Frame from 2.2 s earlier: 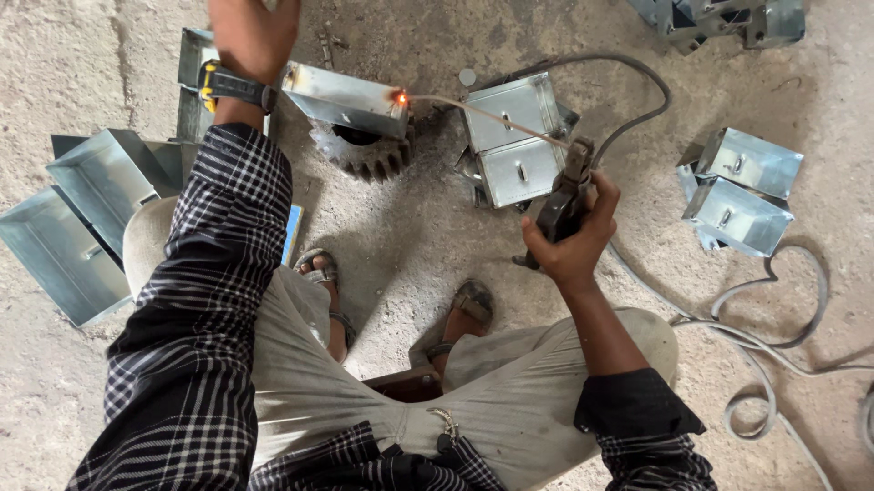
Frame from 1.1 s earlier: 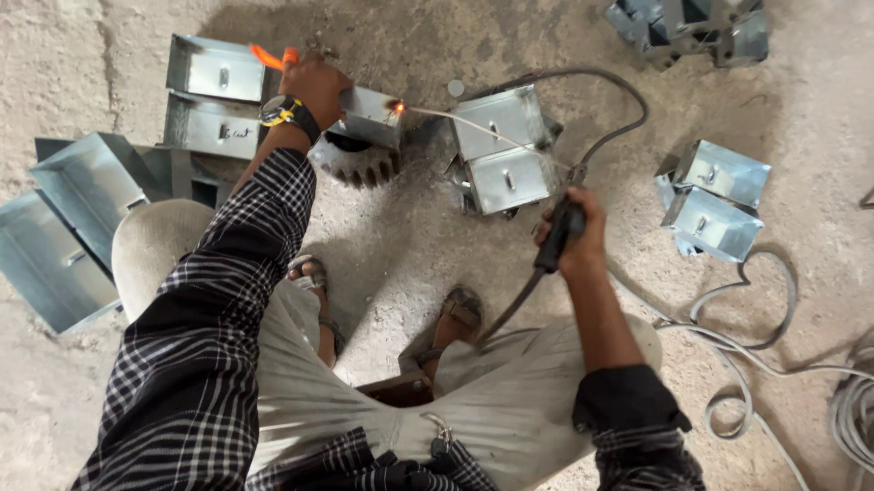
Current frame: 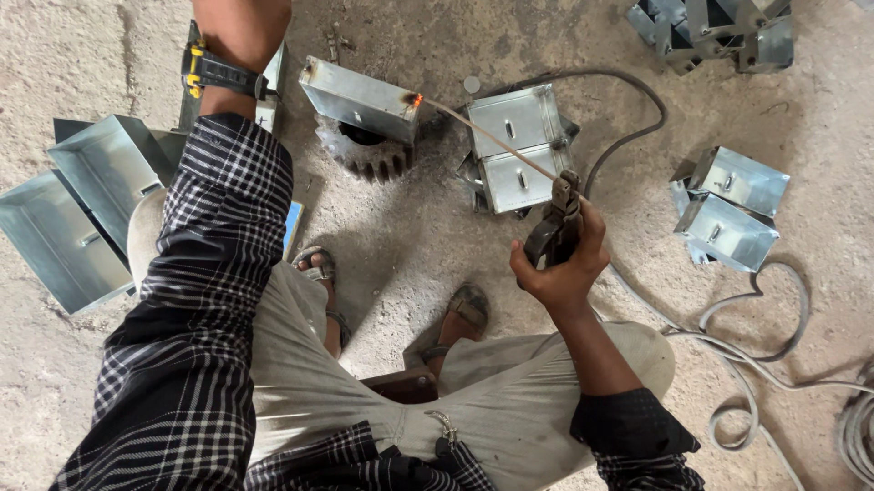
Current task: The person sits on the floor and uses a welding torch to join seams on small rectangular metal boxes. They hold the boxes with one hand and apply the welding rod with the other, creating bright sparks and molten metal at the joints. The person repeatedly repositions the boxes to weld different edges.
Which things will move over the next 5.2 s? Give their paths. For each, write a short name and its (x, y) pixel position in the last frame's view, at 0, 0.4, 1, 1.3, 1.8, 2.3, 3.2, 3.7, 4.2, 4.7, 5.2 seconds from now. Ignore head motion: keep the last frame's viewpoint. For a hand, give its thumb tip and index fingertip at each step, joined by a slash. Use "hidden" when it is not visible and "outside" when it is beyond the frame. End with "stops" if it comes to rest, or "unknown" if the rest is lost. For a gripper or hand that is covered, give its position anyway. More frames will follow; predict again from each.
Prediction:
black welding electrode holder with rod: (556, 225) (560, 229) (584, 226) (623, 217) (711, 226) (752, 253) (796, 264) (744, 232) (643, 216) (599, 218) (583, 241)
small rectangular metal box: (359, 101) (359, 101) (359, 101) (373, 111) (414, 13) (464, 88) (551, 118) (539, 127) stops
small rectangular metal box: (190, 110) (190, 110) (190, 110) (190, 110) (190, 110) (190, 110) (190, 110) (190, 110) (218, 112) (237, 67) (336, 95)
orange-armed safety glasses: hidden hidden (220, 6) (294, 47) outside (359, 7) (505, 90) (437, 83) (242, 167) (258, 88) (357, 144)
right hand: (517, 240)/(576, 198) (521, 250)/(582, 207) (542, 235)/(614, 202) (576, 221)/(653, 199) (671, 217)/(748, 220) (721, 236)/(797, 247) (766, 242)/(834, 260) (725, 221)/(800, 219) (606, 222)/(671, 204) (564, 223)/(625, 200) (548, 241)/(612, 217)

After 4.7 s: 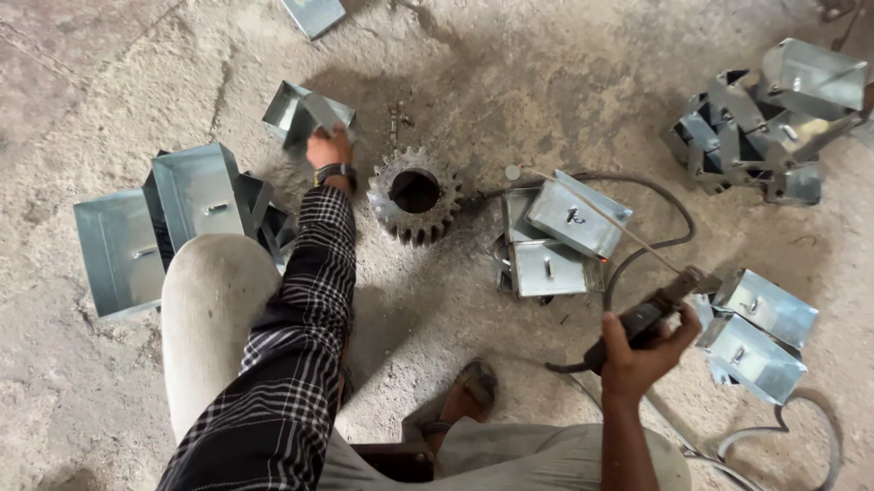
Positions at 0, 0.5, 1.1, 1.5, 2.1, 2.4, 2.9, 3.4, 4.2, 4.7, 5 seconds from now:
black welding electrode holder with rod: (647, 318) (631, 338) (621, 343) (611, 330) (595, 316) (610, 323) (602, 320) (606, 321) (568, 337) (607, 320) (596, 328)
small rectangular metal box: (320, 120) (409, 162) (425, 190) (461, 221) stops
orange-armed safety glasses: (321, 134) (405, 200) hidden hidden hidden hidden hidden hidden hidden hidden hidden
left hand: (340, 123)/(331, 130) (451, 184)/(446, 190) (413, 207)/(389, 184) (315, 59)/(314, 70) (305, 53)/(312, 65) (304, 49)/(311, 58) (304, 54)/(313, 76) (310, 52)/(317, 81) (330, 59)/(336, 73) stops
right hand: (611, 316)/(674, 304) (596, 333)/(663, 320) (583, 344)/(646, 322) (573, 333)/(631, 310) (557, 325)/(615, 299) (568, 329)/(635, 303) (564, 328)/(627, 303) (564, 330)/(626, 303) (540, 341)/(590, 308) (570, 322)/(632, 302) (555, 333)/(623, 308)

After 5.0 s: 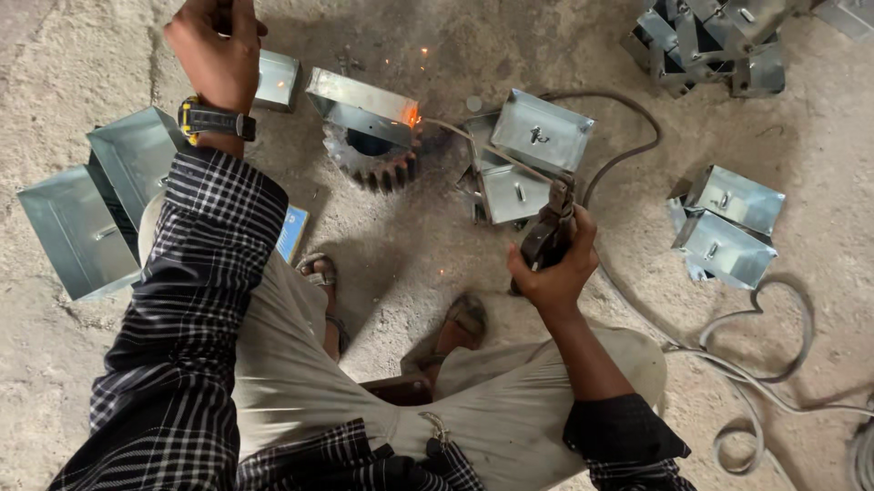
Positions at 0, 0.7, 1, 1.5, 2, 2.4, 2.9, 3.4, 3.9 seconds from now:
black welding electrode holder with rod: (549, 229) (540, 225) (541, 225) (567, 220) (540, 230) (540, 232) (537, 230) (545, 229) (576, 230)
left hand: outside/(250, 11) outside/(245, 6) outside/(246, 7) (234, 1)/(245, 20) outside/(247, 18) outside/(242, 17) (237, 4)/(247, 31) (237, 2)/(251, 24) (339, 89)/(335, 99)
right hand: (512, 242)/(570, 204) (507, 242)/(558, 199) (505, 242)/(559, 199) (536, 224)/(581, 197) (506, 248)/(559, 205) (509, 250)/(558, 209) (507, 247)/(552, 208) (508, 245)/(562, 204) (535, 238)/(599, 205)

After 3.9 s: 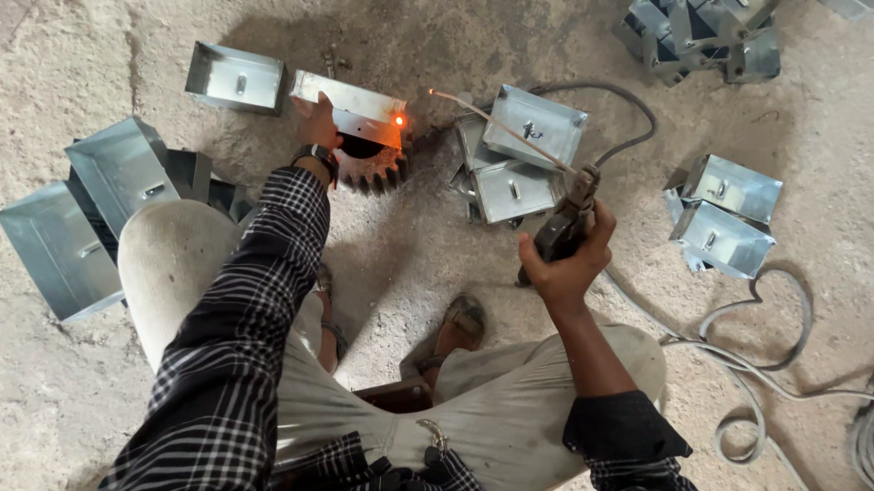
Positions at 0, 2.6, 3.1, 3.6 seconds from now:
black welding electrode holder with rod: (565, 222) (536, 218) stops
left hand: (324, 86)/(321, 97) outside/(161, 25) unknown
right hand: (525, 231)/(587, 197) (500, 233)/(554, 194) (496, 231)/(547, 192) (499, 237)/(557, 197)

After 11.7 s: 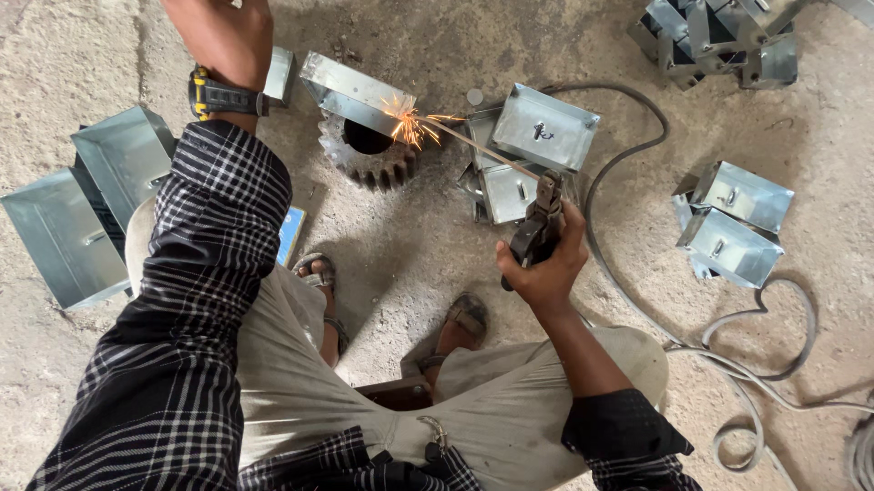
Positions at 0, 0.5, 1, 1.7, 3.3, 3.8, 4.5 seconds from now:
black welding electrode holder with rod: (539, 226) (539, 226) (550, 225) (570, 227) (550, 225) (550, 229) (623, 227)
right hand: (503, 241)/(557, 200) (503, 241)/(557, 202) (507, 244)/(568, 205) (527, 235)/(593, 204) (512, 241)/(571, 204) (516, 248)/(563, 213) (582, 231)/(659, 212)

